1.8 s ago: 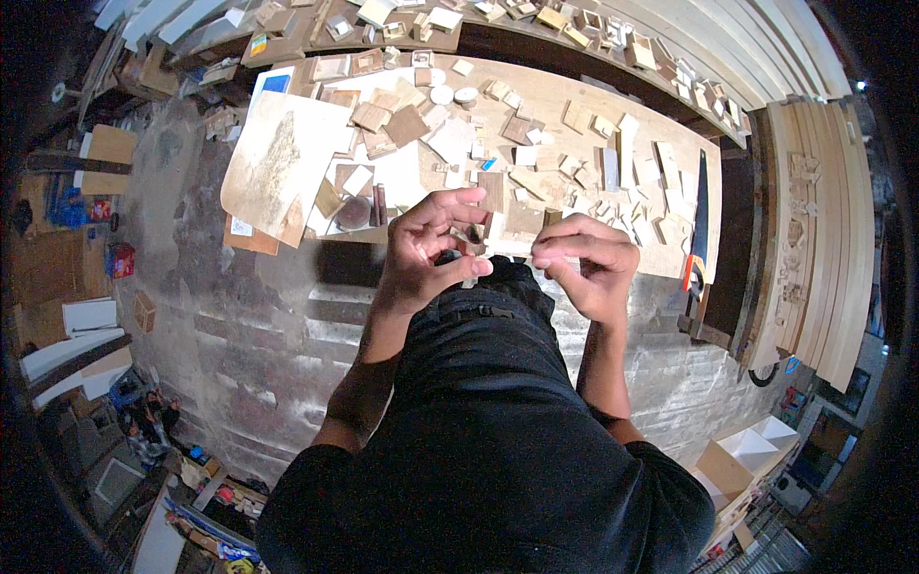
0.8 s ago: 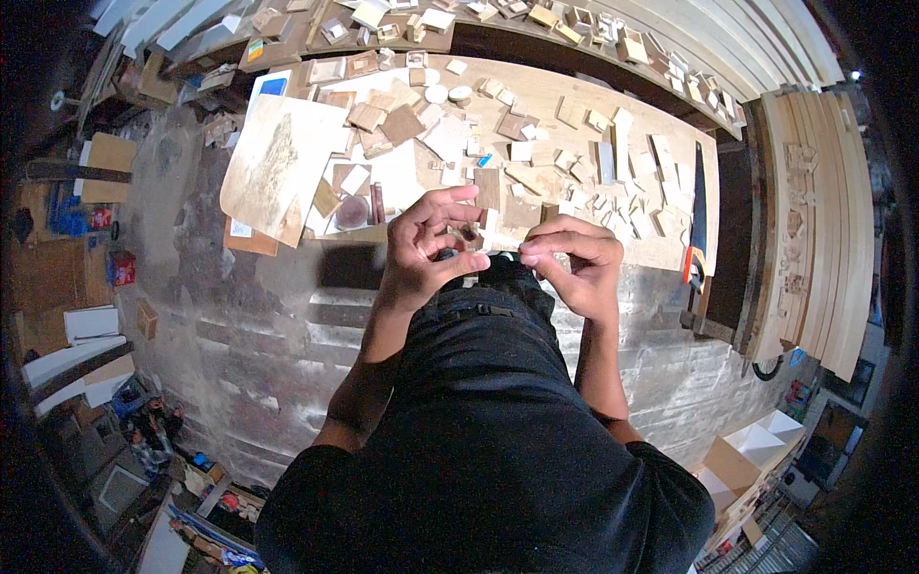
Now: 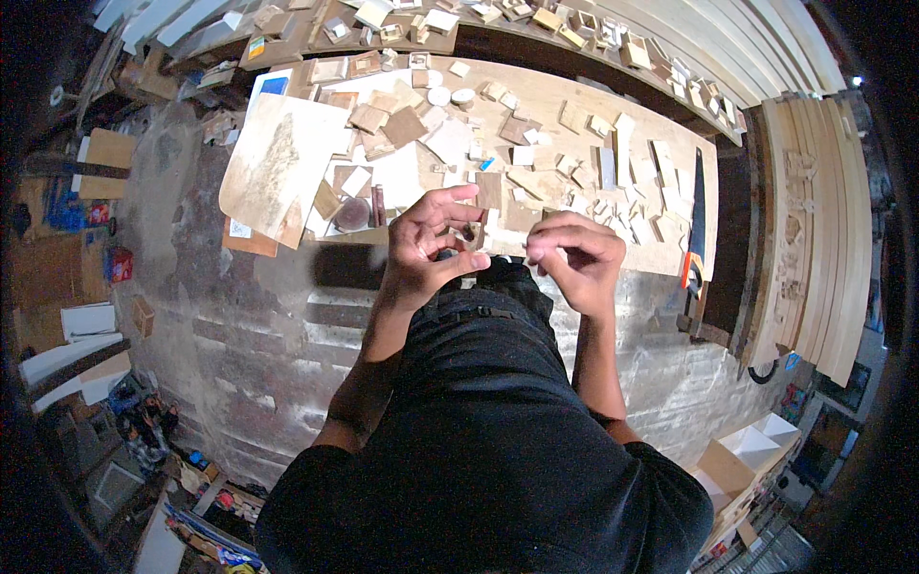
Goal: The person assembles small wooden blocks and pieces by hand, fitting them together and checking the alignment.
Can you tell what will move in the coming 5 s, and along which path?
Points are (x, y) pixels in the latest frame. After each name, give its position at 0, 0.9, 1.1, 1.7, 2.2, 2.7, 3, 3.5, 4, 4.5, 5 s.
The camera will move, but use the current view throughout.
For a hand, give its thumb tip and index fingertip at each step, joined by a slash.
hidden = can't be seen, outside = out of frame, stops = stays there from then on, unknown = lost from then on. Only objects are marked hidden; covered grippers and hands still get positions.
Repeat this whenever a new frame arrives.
small wooden block: (488, 230) (373, 222) (374, 226) (378, 217) (403, 215) (447, 218) (453, 216) (471, 209) (475, 209) stops
thin glue applicator stick: (508, 237) hidden hidden (470, 233) (463, 222) (475, 229) (485, 223) (500, 209) (504, 204) (502, 215) (503, 200)
left hand: (488, 260)/(471, 191) (382, 243)/(357, 204) (382, 246)/(359, 210) (387, 238)/(364, 200) (409, 238)/(387, 194) (450, 250)/(423, 179) (456, 250)/(431, 178) (468, 240)/(447, 174) (471, 239)/(453, 170) stops
right hand: (531, 248)/(531, 240) (475, 232)/(476, 228) (475, 235)/(476, 230) (478, 231)/(482, 226) (488, 219)/(484, 215) (500, 232)/(501, 221) (514, 232)/(518, 220) (526, 219)/(530, 210) (528, 207)/(520, 203) (526, 209)/(518, 205) (528, 200)/(520, 196)

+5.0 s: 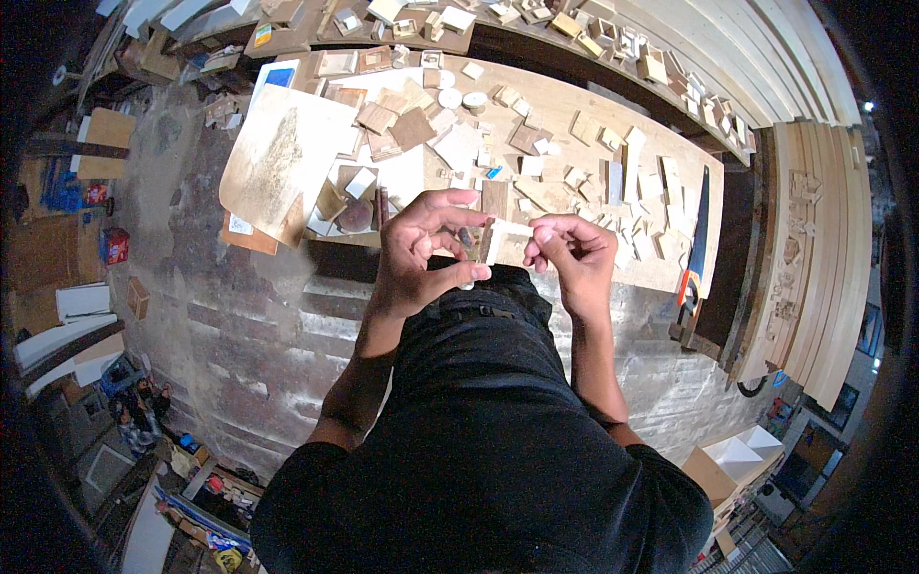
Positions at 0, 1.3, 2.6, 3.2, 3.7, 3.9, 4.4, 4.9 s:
small wooden block: (490, 241) (498, 255) (503, 266) (493, 266) (496, 257) (496, 257) (451, 244) (437, 254)
thin glue applicator stick: (514, 228) (520, 277) (521, 268) (526, 245) (509, 268) (519, 252) (479, 235) (467, 242)
left hand: (483, 273)/(471, 197) (495, 286)/(478, 211) (501, 296)/(482, 220) (490, 294)/(472, 221) (494, 285)/(473, 213) (493, 283)/(475, 212) (448, 269)/(430, 209) (439, 277)/(416, 222)
right hand: (539, 230)/(531, 226) (541, 271)/(532, 269) (545, 270)/(537, 268) (542, 253)/(534, 250) (529, 264)/(523, 262) (537, 253)/(531, 251) (497, 237)/(494, 237) (480, 237)/(488, 235)

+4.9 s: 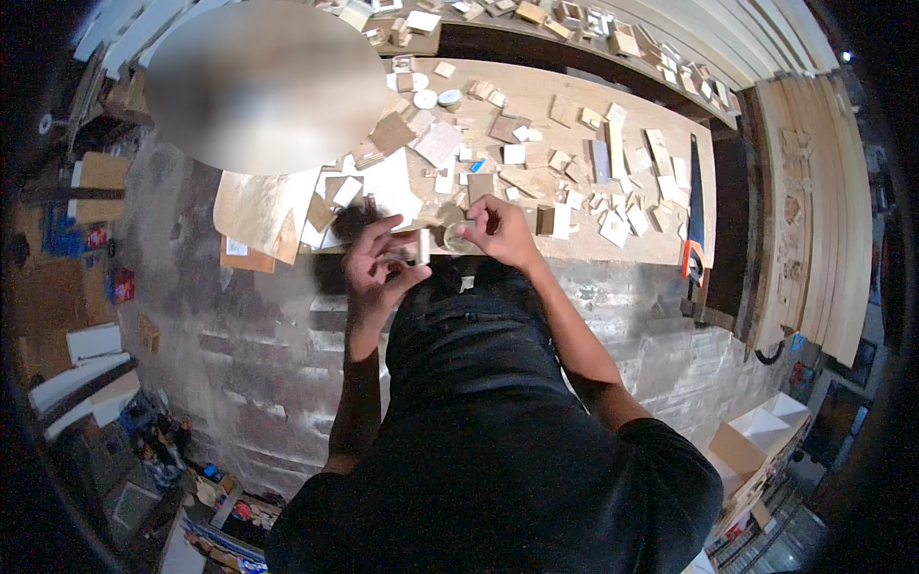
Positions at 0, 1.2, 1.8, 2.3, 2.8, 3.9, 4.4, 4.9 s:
small wooden block: (422, 247) (453, 245) (646, 252) (701, 295) (663, 243) (633, 256) (631, 247) (658, 234)
wooden assembly with white top panel: (553, 220) (553, 220) (553, 220) (553, 220) (553, 220) (553, 222) (558, 224) (629, 224)
left hand: (427, 269)/(399, 218) (466, 265)/(429, 210) (658, 272)/(625, 190) (673, 295)/(666, 274) (607, 286)/(597, 257) (540, 236)/(540, 202) (554, 239)/(545, 212) (615, 248)/(606, 207)
right hand: (467, 228)/(476, 225) (746, 460)/(704, 463) (666, 246)/(658, 224) (703, 307)/(701, 288) (664, 262)/(663, 234) (634, 272)/(632, 247) (632, 262)/(631, 238) (661, 251)/(662, 223)

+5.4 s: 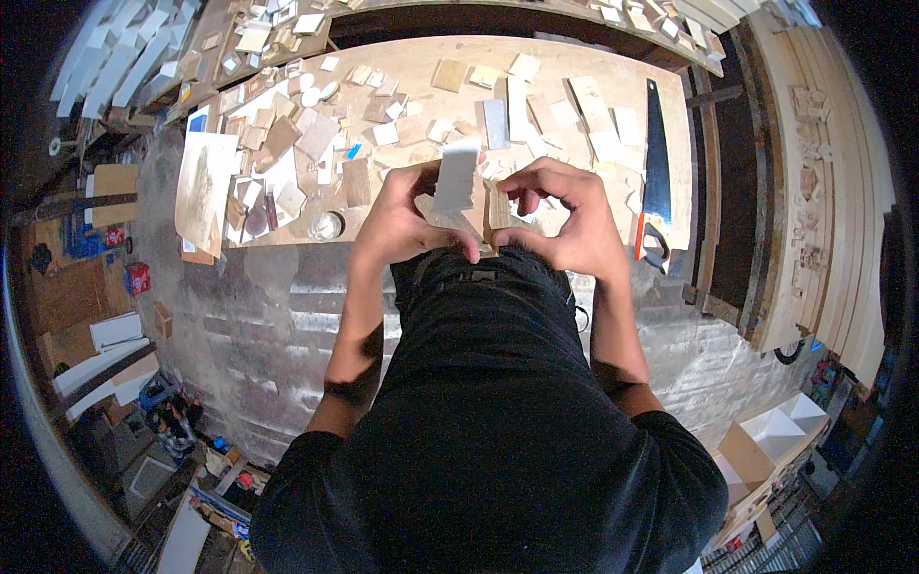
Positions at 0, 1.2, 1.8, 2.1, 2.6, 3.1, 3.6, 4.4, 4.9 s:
small wooden block: (498, 208) (507, 210) (502, 197) (503, 191) (505, 189) (509, 186) (510, 181) (500, 177) (503, 177)
wooden assembly with white top panel: (459, 192) (473, 187) (470, 179) (471, 171) (476, 168) (484, 168) (483, 162) (471, 153) (471, 155)
left hand: (466, 244)/(469, 167) (467, 241)/(485, 162) (479, 237)/(476, 152) (486, 236)/(483, 146) (480, 230)/(477, 139) (496, 216)/(487, 171) (483, 189)/(484, 171) (468, 197)/(464, 136) (465, 205)/(443, 151)
right hand: (505, 236)/(511, 197) (514, 238)/(527, 198) (520, 217)/(535, 181) (515, 210)/(524, 180) (516, 208)/(524, 180) (521, 204)/(525, 177) (539, 184)/(540, 164) (508, 208)/(526, 158) (505, 204)/(524, 158)

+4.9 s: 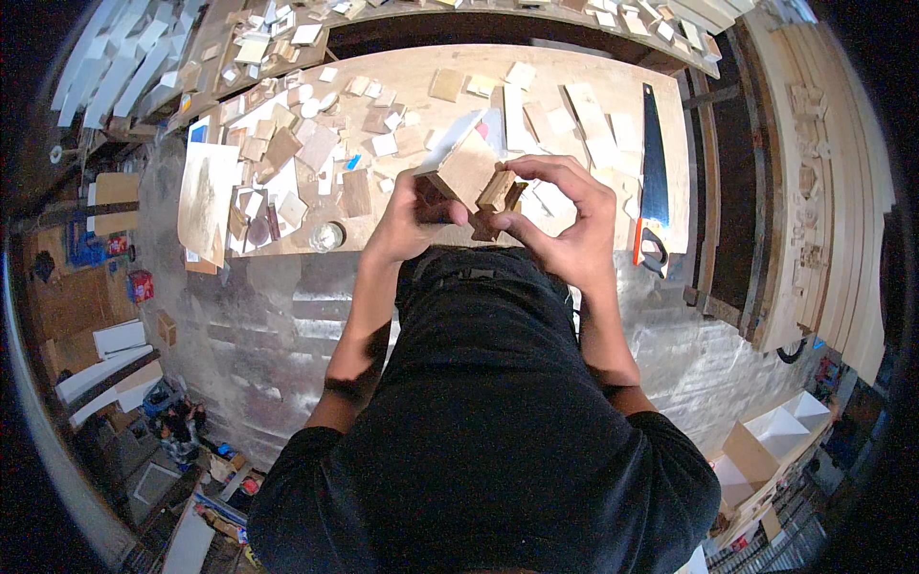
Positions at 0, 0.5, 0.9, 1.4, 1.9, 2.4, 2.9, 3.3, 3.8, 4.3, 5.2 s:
small wooden block: (497, 191) (472, 185) (433, 199) (385, 217) (372, 213) (433, 200) (458, 205) (461, 207) hidden hidden (463, 208)
wooden assembly with white top panel: (465, 169) (448, 172) (408, 186) (361, 208) (352, 204) (419, 182) (442, 191) (447, 189) (448, 187) (456, 186) (445, 190)
small grooved wooden piece: hidden hidden hidden (481, 210) (461, 201) (463, 169) (457, 177) (462, 178) (466, 178) (473, 176) (531, 177)
left hand: (462, 216)/(439, 164) (447, 204)/(446, 171) (401, 222)/(410, 189) (359, 229)/(361, 207) (343, 231)/(350, 202) (393, 199)/(421, 185) (434, 206)/(450, 189) (439, 211)/(443, 194) (449, 211)/(448, 190) (458, 209)/(452, 186) (435, 214)/(442, 184)
right hand: (499, 217)/(517, 171) (573, 153)/(578, 141) (518, 216)/(524, 205) (479, 222)/(475, 211) (456, 203)/(455, 195) (477, 177)/(471, 158) (479, 182)/(467, 159) (477, 181)/(479, 167) (479, 182)/(476, 162) (489, 181)/(486, 163) (557, 190)/(513, 154)

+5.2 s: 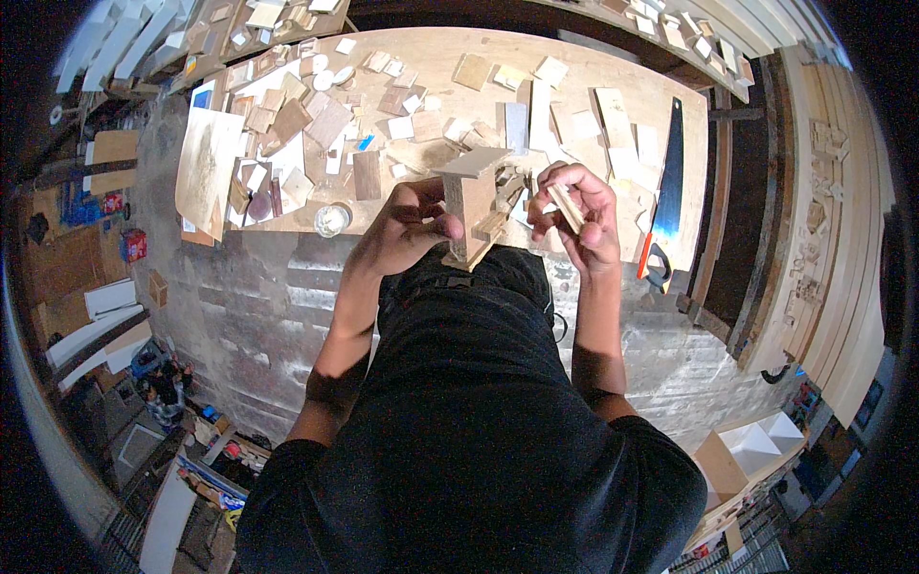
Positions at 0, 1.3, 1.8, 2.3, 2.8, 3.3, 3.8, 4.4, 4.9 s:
wooden assembly with white top panel: (472, 205) (503, 198) (502, 192) (503, 187) (500, 180) (510, 188) (530, 189) (531, 194) (500, 193)
small grooved wooden piece: (566, 208) hidden hidden hidden hidden hidden (553, 191) (555, 196) (587, 193)
left hand: (462, 234)/(468, 194) (502, 241)/(491, 185) (498, 230)/(495, 178) (509, 230)/(497, 175) (496, 223)/(496, 167) (516, 229)/(513, 180) (527, 241)/(513, 178) (525, 248)/(521, 168) (503, 228)/(496, 181)
right hand: (593, 231)/(549, 176) (505, 214)/(528, 192) (506, 203)/(528, 183) (507, 197)/(525, 171) (507, 196)/(525, 164) (513, 198)/(533, 176) (533, 196)/(542, 183) (536, 202)/(551, 183) (577, 214)/(583, 170)

